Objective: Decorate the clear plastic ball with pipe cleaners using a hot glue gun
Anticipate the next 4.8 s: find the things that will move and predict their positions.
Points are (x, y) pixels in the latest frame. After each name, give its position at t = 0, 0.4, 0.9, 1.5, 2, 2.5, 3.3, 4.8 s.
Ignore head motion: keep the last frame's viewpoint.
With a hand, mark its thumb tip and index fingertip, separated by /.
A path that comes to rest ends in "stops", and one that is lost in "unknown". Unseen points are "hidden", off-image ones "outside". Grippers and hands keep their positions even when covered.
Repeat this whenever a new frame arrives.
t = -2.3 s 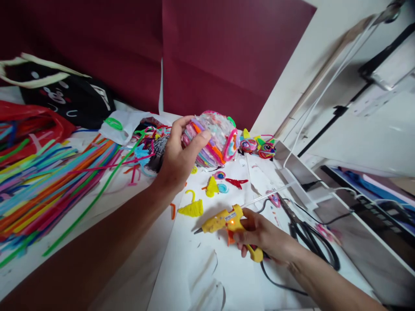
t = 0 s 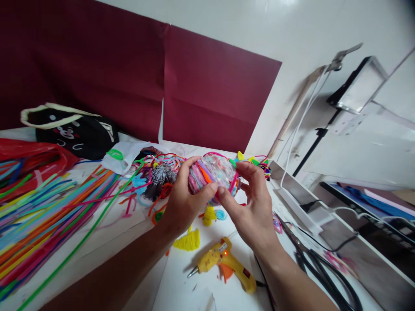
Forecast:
clear plastic ball decorated with pipe cleaners: (213, 178) (214, 179) (222, 186) (231, 210) (222, 215) (219, 219) (215, 221) (204, 236)
yellow hot glue gun: (222, 257) (222, 257) (222, 257) (222, 257) (222, 257) (222, 257) (226, 258) (275, 213)
left hand: (214, 182)/(200, 159) (216, 188)/(203, 160) (221, 204)/(207, 163) (229, 228)/(225, 187) (223, 232)/(213, 191) (218, 237)/(212, 195) (210, 244)/(210, 199) (194, 263)/(205, 244)
right hand: (219, 187)/(236, 166) (221, 191)/(237, 170) (232, 207)/(250, 184) (239, 235)/(258, 211) (229, 240)/(248, 212) (227, 244)/(242, 212) (237, 275)/(235, 271) (271, 235)/(272, 215)

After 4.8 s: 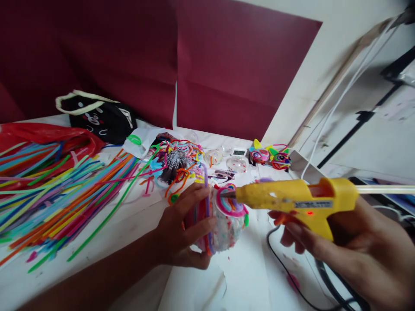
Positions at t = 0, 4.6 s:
clear plastic ball decorated with pipe cleaners: (217, 219) (226, 230)
yellow hot glue gun: (302, 203) (318, 183)
left hand: (206, 242)/(218, 227) (208, 251)/(220, 238)
right hand: (293, 227)/(295, 206) (303, 207)/(305, 180)

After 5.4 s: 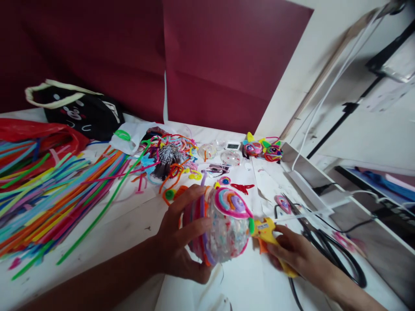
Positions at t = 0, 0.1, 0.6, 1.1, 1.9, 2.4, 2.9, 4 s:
clear plastic ball decorated with pipe cleaners: (219, 225) (219, 225) (220, 229) (221, 229) (224, 237) (224, 234) (223, 234) (225, 241)
left hand: (204, 249)/(210, 223) (203, 249)/(211, 223) (206, 254)/(213, 229) (207, 256)/(217, 230) (210, 264)/(223, 251) (207, 258)/(220, 245) (213, 261)/(218, 248) (207, 280)/(215, 263)
right hand: (266, 241)/(266, 238) (269, 239)/(268, 225) (243, 256)/(245, 204) (241, 256)/(245, 205) (241, 200)/(226, 182) (225, 191)/(221, 194) (226, 195)/(216, 198) (222, 202)/(219, 197)

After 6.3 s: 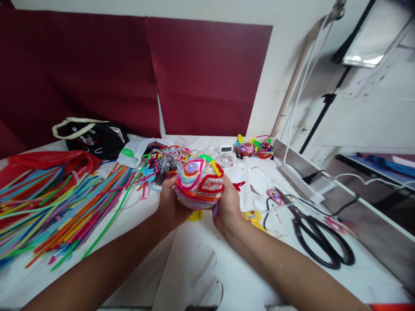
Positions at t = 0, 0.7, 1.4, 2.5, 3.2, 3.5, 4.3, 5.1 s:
clear plastic ball decorated with pipe cleaners: (200, 182) (209, 181) (210, 181) (201, 178) (199, 184) (203, 192) (204, 198) (202, 200)
left hand: (181, 176)/(200, 174) (192, 173)/(206, 170) (193, 175)/(204, 172) (191, 172)/(201, 171) (191, 189)/(192, 167) (193, 208)/(194, 172) (193, 223)/(192, 179) (195, 220)/(192, 182)
right hand: (216, 177)/(212, 172) (223, 175)/(219, 174) (225, 177)/(221, 175) (219, 177)/(217, 172) (218, 183)/(216, 181) (212, 202)/(222, 183) (211, 216)/(225, 187) (210, 222)/(224, 188)

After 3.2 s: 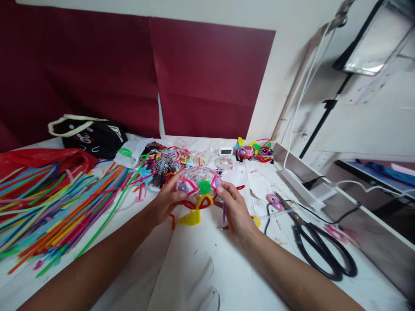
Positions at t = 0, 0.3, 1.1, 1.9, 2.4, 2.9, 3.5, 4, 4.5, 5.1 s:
clear plastic ball decorated with pipe cleaners: (198, 187) (202, 196) (202, 203) (200, 204) (198, 204) (199, 206) stops
left hand: (189, 192)/(191, 169) (191, 213)/(192, 175) (191, 229)/(191, 181) (193, 226)/(190, 185) (193, 226)/(192, 185) (189, 228)/(190, 187) (181, 217)/(189, 185) (178, 217)/(188, 186) stops
right hand: (218, 187)/(216, 184) (210, 207)/(221, 187) (209, 222)/(224, 192) (208, 229)/(223, 192) (226, 203)/(225, 184) (228, 202)/(219, 189) (229, 202)/(223, 189) (224, 201)/(225, 197) (228, 203)/(223, 197) (231, 206)/(213, 191)

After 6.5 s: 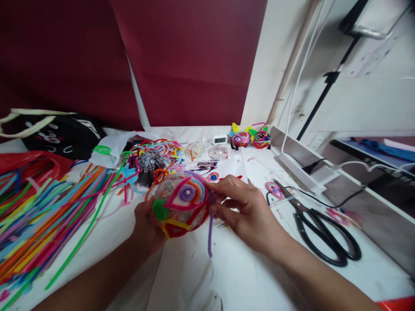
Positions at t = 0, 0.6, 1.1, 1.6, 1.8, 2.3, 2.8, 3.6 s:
clear plastic ball decorated with pipe cleaners: (181, 204) (177, 200) (180, 198) (182, 198) (182, 197) (188, 202) (190, 202) (188, 208)
left hand: (157, 196)/(174, 186) (155, 193)/(169, 188) (160, 190)/(175, 184) (164, 186)/(179, 180) (165, 189)/(178, 183) (164, 204)/(166, 182) (150, 195)/(166, 183) (144, 188)/(160, 188)
right hand: (213, 206)/(199, 189) (213, 200)/(197, 194) (211, 202)/(202, 185) (199, 213)/(204, 181) (184, 224)/(204, 180) (185, 225)/(213, 182) (191, 223)/(216, 182) (196, 232)/(218, 186)

